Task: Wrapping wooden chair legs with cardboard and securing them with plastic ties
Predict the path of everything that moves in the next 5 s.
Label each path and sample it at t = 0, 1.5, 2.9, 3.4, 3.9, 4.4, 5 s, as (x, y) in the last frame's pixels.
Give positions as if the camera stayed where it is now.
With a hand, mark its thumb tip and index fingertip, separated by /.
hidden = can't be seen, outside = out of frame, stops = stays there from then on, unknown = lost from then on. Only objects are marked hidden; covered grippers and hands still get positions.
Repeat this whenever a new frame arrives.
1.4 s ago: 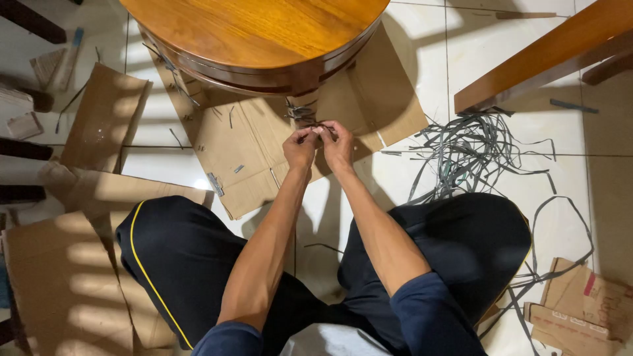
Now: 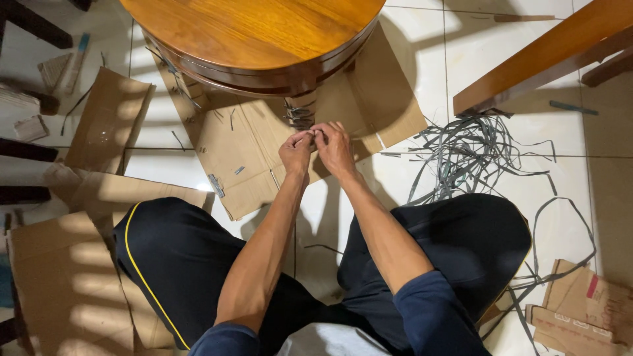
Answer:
left hand: (311, 133)/(308, 132) (309, 135)/(307, 134) (393, 239)/(399, 255) unknown
right hand: (318, 133)/(312, 132) (316, 133)/(312, 131) (381, 49)/(385, 45) (413, 109)/(414, 108) (414, 113)/(413, 114) (419, 122)/(419, 121) (396, 183)/(399, 178)

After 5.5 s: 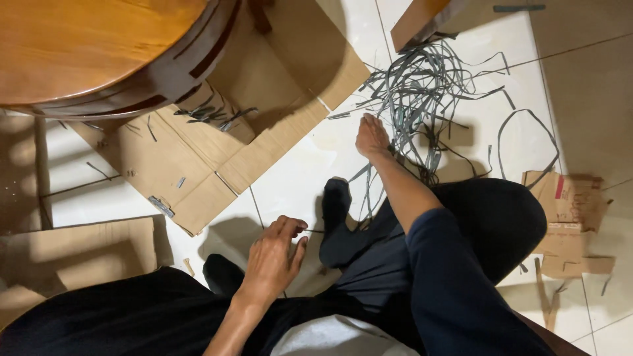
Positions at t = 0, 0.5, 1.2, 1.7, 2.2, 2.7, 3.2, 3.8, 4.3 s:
grey plastic tie: hidden hidden hidden hidden hidden (319, 114) (251, 143) (233, 124) (226, 129)
left hand: (303, 239)/(303, 227) (254, 190)/(249, 180) (252, 182)/(248, 175) (265, 186)/(261, 178) (274, 190)/(270, 185) (259, 170)/(258, 166) (206, 155)/(212, 155) (206, 126)/(204, 108) (214, 137)/(217, 140)
right hand: (365, 132)/(364, 119) (270, 177)/(261, 148) (279, 183)/(276, 154) (380, 126)/(378, 125) (373, 98)/(368, 93) (297, 132)/(288, 125) (272, 154)/(267, 157) (251, 108)/(254, 109) (265, 126)/(267, 129)

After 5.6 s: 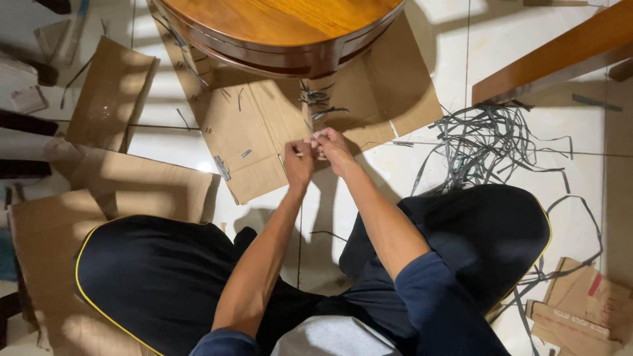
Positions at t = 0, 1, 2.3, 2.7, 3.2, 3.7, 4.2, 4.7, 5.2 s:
grey plastic tie: (313, 142) (320, 137) (320, 135) (317, 135) (321, 137) (323, 141) (329, 140) (329, 140) (324, 140)
left hand: (308, 144)/(302, 142) (314, 135)/(315, 134) (306, 139)/(307, 145) (307, 141)/(304, 140) (320, 141)/(319, 145) (324, 140)/(322, 140) (321, 137)/(318, 136) (322, 138)/(319, 138) (322, 139)/(322, 140)
right hand: (315, 134)/(315, 134) (329, 133)/(322, 133) (336, 129)/(336, 132) (339, 130)/(343, 134) (338, 127)/(343, 133) (338, 129)/(344, 136) (326, 146)/(325, 146) (325, 143)/(328, 138) (327, 138)/(327, 137)

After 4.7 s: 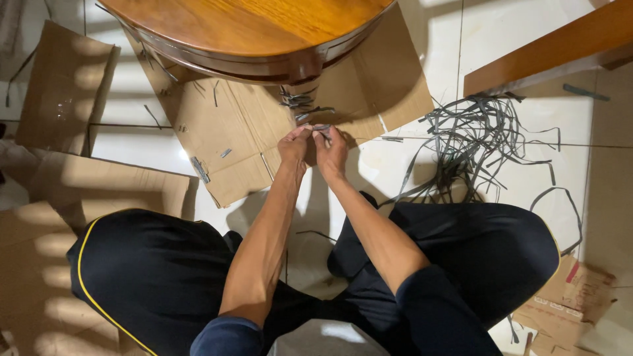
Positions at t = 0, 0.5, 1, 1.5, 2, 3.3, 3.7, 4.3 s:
grey plastic tie: (318, 128) (313, 128) (314, 136) (308, 134) (305, 135) (311, 127) (312, 129) (315, 125)
left hand: (310, 125)/(307, 125) (311, 126)/(310, 128) (312, 128)/(313, 131) (307, 133)/(308, 134) (305, 128)/(302, 138) (304, 132)/(305, 131) (303, 131)/(303, 131) (306, 131)/(308, 129)

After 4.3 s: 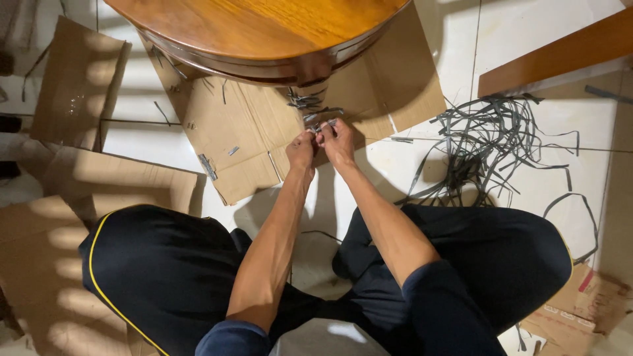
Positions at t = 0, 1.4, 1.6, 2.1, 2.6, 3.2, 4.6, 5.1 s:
round-seat wooden chair: (261, 32) (261, 32) (261, 32) (261, 32) outside outside outside outside
large flattened cardboard sheet: (273, 114) (273, 114) (273, 114) (273, 114) (273, 114) (273, 114) (309, 100) (309, 97)
grey plastic tie: (319, 127) (325, 123) (326, 117) (321, 113) (321, 113) (321, 113) hidden hidden
left hand: (311, 133)/(313, 131) (310, 128)/(311, 125) (304, 125)/(305, 124) (120, 15)/(139, 24) outside (245, 49)/outside outside outside
right hand: (325, 124)/(321, 127) (333, 118)/(332, 119) (348, 107)/(346, 109) outside outside outside outside outside

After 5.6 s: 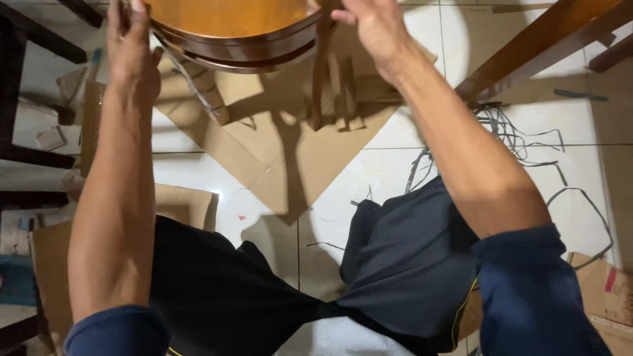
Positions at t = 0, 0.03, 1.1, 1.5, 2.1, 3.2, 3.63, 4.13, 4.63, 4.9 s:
round-seat wooden chair: (237, 25) (236, 23) (240, 38) (244, 35) outside stops
large flattened cardboard sheet: (282, 109) (281, 108) (253, 132) (253, 132) (261, 120) stops
left hand: (144, 3)/outside outside (215, 50)/(161, 48) (206, 43)/(152, 37) (189, 139)/(172, 128) (185, 141)/(179, 125) (175, 151)/(166, 136) (212, 225)/(209, 211) (221, 226)/(219, 221) (195, 215)/(185, 214)

